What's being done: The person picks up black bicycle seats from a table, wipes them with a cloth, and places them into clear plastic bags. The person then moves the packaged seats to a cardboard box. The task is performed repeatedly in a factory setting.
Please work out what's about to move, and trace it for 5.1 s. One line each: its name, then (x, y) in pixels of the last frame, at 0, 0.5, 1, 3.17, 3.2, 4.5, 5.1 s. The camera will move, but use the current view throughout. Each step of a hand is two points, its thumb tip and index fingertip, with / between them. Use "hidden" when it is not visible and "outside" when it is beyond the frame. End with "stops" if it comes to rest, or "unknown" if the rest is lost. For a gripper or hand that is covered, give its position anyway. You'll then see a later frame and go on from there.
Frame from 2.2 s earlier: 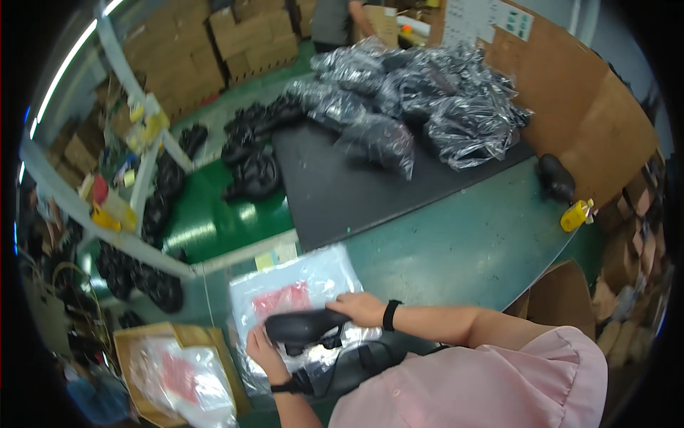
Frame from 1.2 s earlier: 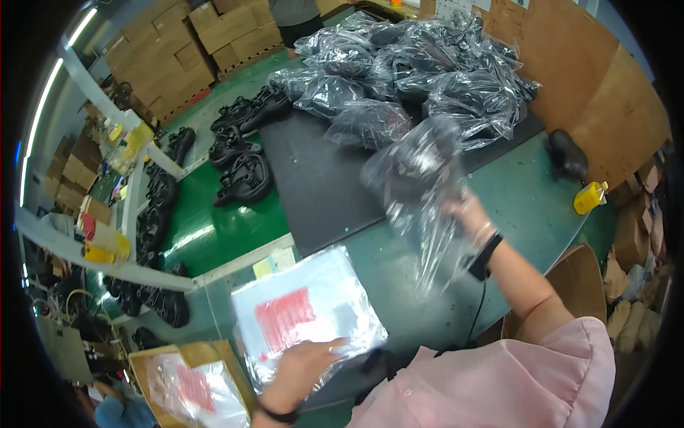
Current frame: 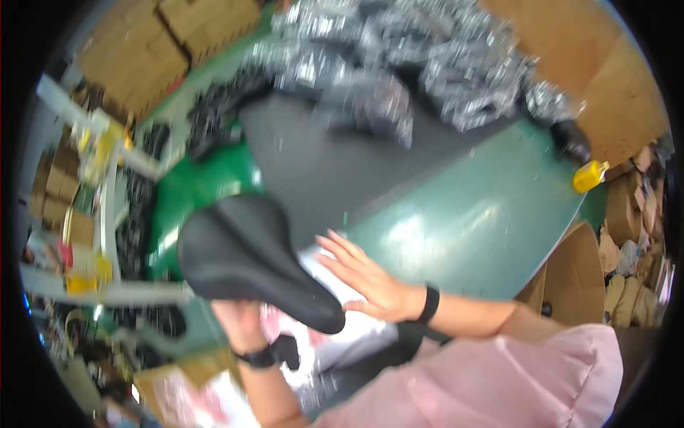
black bicycle seat: (251, 257) (375, 369) (328, 374) (302, 312) (302, 313) (314, 309) (488, 75)
clear plastic bag: (326, 321) (326, 321) (326, 321) (301, 336) (301, 332) (332, 310) (491, 80)
left hand: (210, 275)/(227, 261) (290, 351)/(291, 327) (272, 383)/(275, 359) (326, 324)/(330, 324) (327, 325)/(330, 326) (418, 376)/(426, 362) outside/(320, 426)
right hand: (340, 314)/(320, 255) (318, 322)/(286, 278) (458, 360)/(435, 352) (350, 326)/(332, 311) (342, 326)/(327, 312) (356, 335)/(339, 313) (511, 80)/(502, 79)

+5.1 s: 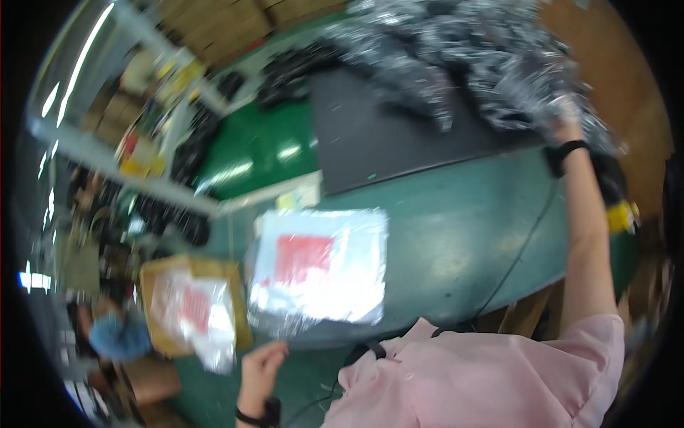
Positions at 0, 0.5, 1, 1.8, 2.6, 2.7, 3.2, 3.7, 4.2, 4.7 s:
black bicycle seat: (191, 226) (191, 226) (198, 237) (211, 283) (388, 249) (409, 242) (409, 236) (404, 237) (320, 269) (323, 264)
left hand: (281, 355)/(283, 346) (228, 211)/(230, 213) (191, 225)/(187, 229) (225, 281)/(213, 284) (330, 235)/(323, 225) (307, 272)/(299, 260) (362, 279)/(359, 270) (358, 273)/(355, 276) (288, 278)/(293, 273) (310, 305)/(313, 296)
right hand: (555, 94)/(548, 92) (395, 161)/(396, 139) (401, 167)/(402, 142) (331, 224)/(309, 179) (433, 254)/(406, 281) (452, 252)/(425, 271) (426, 276)/(448, 225) (419, 270)/(416, 262) (365, 283)/(357, 264) (358, 289)/(361, 275)

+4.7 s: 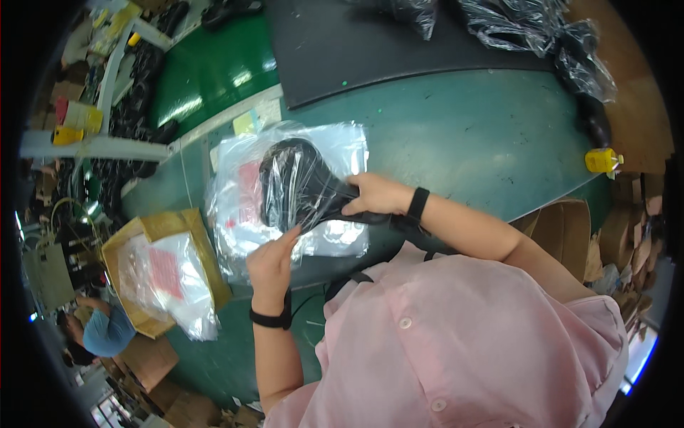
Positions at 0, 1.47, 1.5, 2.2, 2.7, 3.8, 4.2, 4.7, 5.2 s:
black bicycle seat: hidden (154, 160) (154, 164) (207, 68) (344, 137) (415, 147) (408, 145) (309, 180) (346, 154)
left hand: (293, 240)/(295, 229) (155, 138)/(150, 139) (154, 141)/(151, 143) (182, 67)/(182, 62) (381, 113)/(386, 101) (338, 208)/(337, 200) (327, 200)/(324, 208) (312, 218)/(311, 205) (284, 220)/(289, 225)
right hand: (345, 213)/(345, 196) (357, 88)/(358, 57) (359, 89)/(360, 57) (352, 81)/(356, 53) (384, 168)/(383, 125) (434, 196)/(455, 151) (430, 182)/(420, 168) (357, 215)/(351, 183) (382, 196)/(383, 164)

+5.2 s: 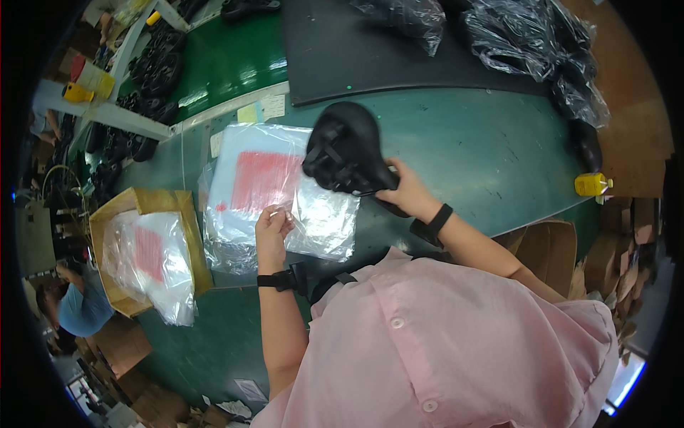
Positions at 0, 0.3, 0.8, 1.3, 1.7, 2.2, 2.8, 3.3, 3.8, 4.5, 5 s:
black bicycle seat: (347, 153) (335, 134) (295, 186) (354, 118) (510, 9) hidden hidden hidden hidden hidden hidden
clear plastic bag: (283, 190) (280, 195) (281, 191) (364, 133) (507, 15) hidden hidden hidden hidden hidden hidden
black bicycle seat: hidden hidden hidden (178, 39) (178, 39) (188, 61) (282, 117) (366, 244) (425, 139) (404, 142) (386, 135)
left hand: (279, 208)/(283, 214) (275, 199)/(280, 200) (294, 202)/(292, 191) (434, 231)/(450, 213) (200, 146)/(205, 147) (184, 74)/(189, 86) (262, 135)/(268, 121) (333, 182)/(344, 179) (432, 215)/(439, 168) (325, 206)/(325, 196) (310, 200)/(311, 205)
right hand: (379, 194)/(383, 164) (367, 190)/(372, 149) (345, 207)/(331, 182) (370, 155)/(371, 142) outside (366, 95)/(370, 66) (360, 54)/(322, 67) (421, 255)/(396, 211) (434, 176)/(414, 209) (407, 171)/(405, 166) (395, 192)/(395, 159)

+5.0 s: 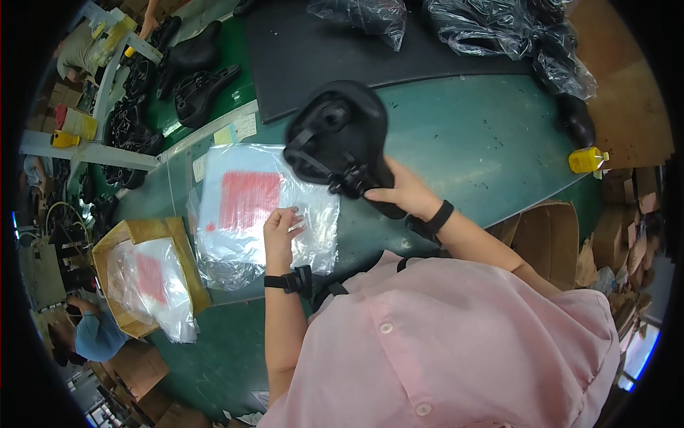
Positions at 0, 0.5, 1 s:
black bicycle seat: (340, 141) (266, 210) (276, 173)
clear plastic bag: (267, 205) (271, 207) (297, 180)
left hand: (291, 210)/(292, 215) (232, 220)/(236, 223) (331, 277)/(334, 271)
right hand: (367, 195)/(366, 160) (320, 222)/(311, 200) (315, 205)/(319, 194)

